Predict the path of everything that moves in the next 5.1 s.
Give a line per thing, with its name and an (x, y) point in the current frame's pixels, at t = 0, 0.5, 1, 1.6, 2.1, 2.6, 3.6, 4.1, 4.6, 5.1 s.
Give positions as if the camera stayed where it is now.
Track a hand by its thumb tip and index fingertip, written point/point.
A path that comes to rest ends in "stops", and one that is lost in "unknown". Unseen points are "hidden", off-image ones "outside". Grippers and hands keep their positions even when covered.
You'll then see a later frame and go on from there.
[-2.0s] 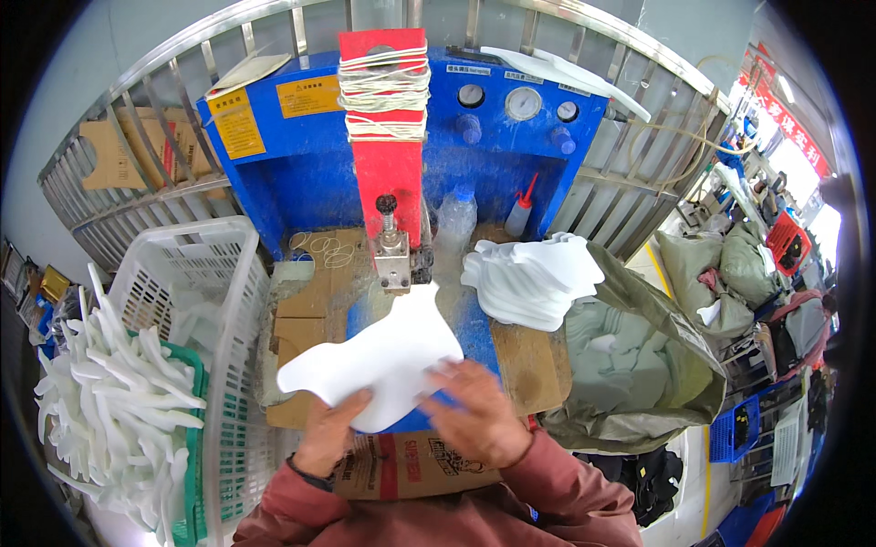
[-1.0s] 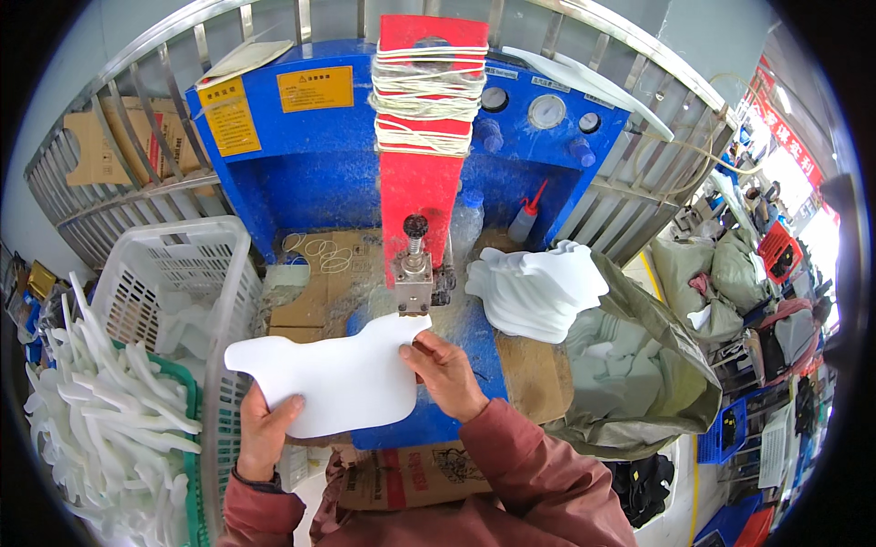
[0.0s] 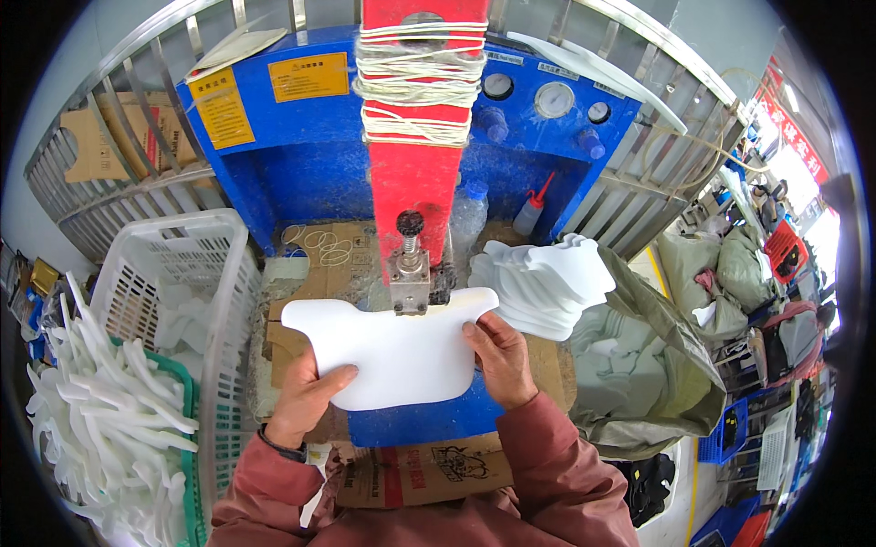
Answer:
white shaped foam panel: (394, 356) (389, 336) (411, 351) (418, 352) (445, 363) (477, 374) (433, 406) (433, 406) (415, 428) (407, 429)
narrow curved white foam strip: hidden hidden hidden hidden hidden hidden (184, 442) (107, 398) hidden (367, 483)
left hand: (352, 371)/(350, 340) (352, 345)/(352, 318) (363, 353)/(363, 324) (370, 356)/(366, 318) (397, 370)/(392, 326) (430, 377)/(429, 334) (225, 465)/(207, 432) (124, 415)/(108, 390) unknown
right hand: (466, 328)/(456, 317) (467, 305)/(458, 298) (486, 317)/(475, 305) (495, 322)/(484, 309) (521, 341)/(510, 327) (550, 354)/(540, 341) (517, 381)/(510, 369) (500, 402)/(493, 387) (446, 417)/(439, 403) (423, 504)/(400, 461)

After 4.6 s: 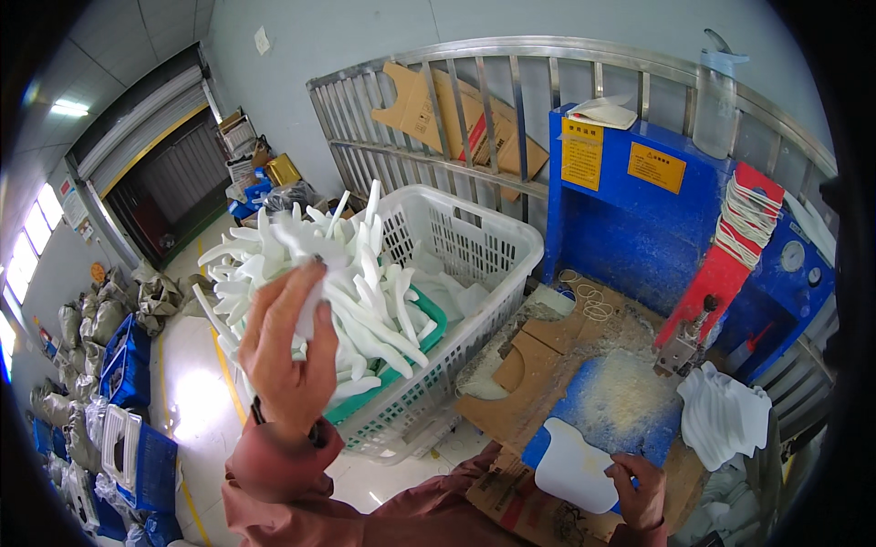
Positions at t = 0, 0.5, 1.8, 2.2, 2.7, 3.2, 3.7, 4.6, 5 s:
white shaped foam panel: (578, 470) (593, 458) (569, 464) (569, 465) (571, 466) (583, 474) stops
narrow curved white foam strip: (309, 267) (541, 477) (589, 455) stops
left hand: (325, 316)/(323, 276) (521, 479)/(554, 469) (536, 429)/(540, 419) (537, 430)/(541, 421) (539, 423)/(544, 414) (563, 457)/(575, 442) (564, 459)/(570, 444) (575, 475)/(594, 455) (584, 484)/(604, 465)
right hand: (612, 471)/(615, 458) (551, 522)/(569, 478) (570, 482)/(580, 449) (570, 478)/(580, 451) (570, 476)/(578, 453) (608, 481)/(615, 465) (627, 469)/(631, 461) (620, 464)/(624, 457) (633, 480)/(638, 475)

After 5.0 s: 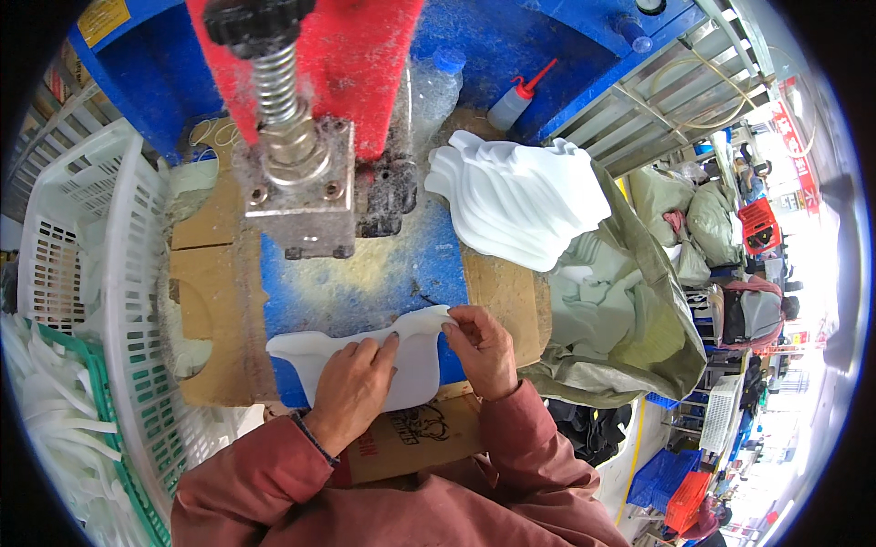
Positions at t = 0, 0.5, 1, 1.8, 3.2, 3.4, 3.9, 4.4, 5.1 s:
white shaped foam panel: (372, 372) (373, 370) (372, 369) (394, 363) (353, 396) (339, 397) hidden hidden hidden
narrow curved white foam strip: (363, 345) (362, 345) (362, 343) (374, 332) (346, 384) (338, 380) hidden hidden hidden
white shaped foam panel: (547, 182) (547, 182) (547, 182) (547, 182) (547, 182) (547, 182) (547, 182) (554, 180) (647, 205)
left hand: (389, 373)/(393, 339) (389, 373)/(392, 339) (388, 372)/(392, 338) (383, 353)/(385, 325) (325, 414)/(323, 384) (288, 426)/(293, 373) unknown
right hand: (446, 328)/(449, 318) (446, 313)/(446, 308) (449, 309)/(449, 304) (452, 297)/(457, 296) (436, 392)/(419, 374) (422, 386)/(411, 346) (530, 289)/(545, 251) (552, 213)/(554, 194) (673, 255)/(679, 226)

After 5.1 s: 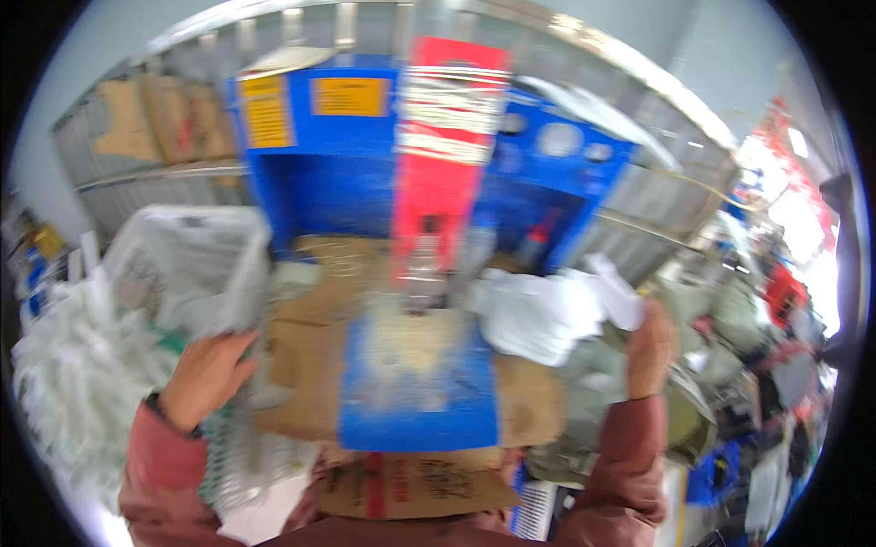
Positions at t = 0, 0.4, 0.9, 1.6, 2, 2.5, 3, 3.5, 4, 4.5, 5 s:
white shaped foam panel: (613, 291) (419, 399) (383, 413) (340, 371) (362, 362) (395, 352) (401, 333) (413, 348) (429, 359) (460, 372) (476, 379)
left hand: (251, 369)/(252, 334) (427, 421)/(431, 418) (349, 434)/(351, 405) (299, 375)/(299, 346) (319, 361)/(319, 334) (352, 350)/(353, 329) (356, 325)/(359, 305) (364, 339)/(366, 312) (382, 353)/(382, 319) (417, 363)/(417, 330) (433, 375)/(436, 342)
right hand: (645, 325)/(644, 301) (445, 461)/(434, 440) (436, 380)/(425, 375) (409, 348)/(400, 340) (431, 342)/(425, 332) (465, 335)/(460, 320) (471, 313)/(463, 307) (484, 328)/(475, 317) (501, 344)/(492, 331) (525, 360)/(520, 350) (540, 370)/(534, 359)

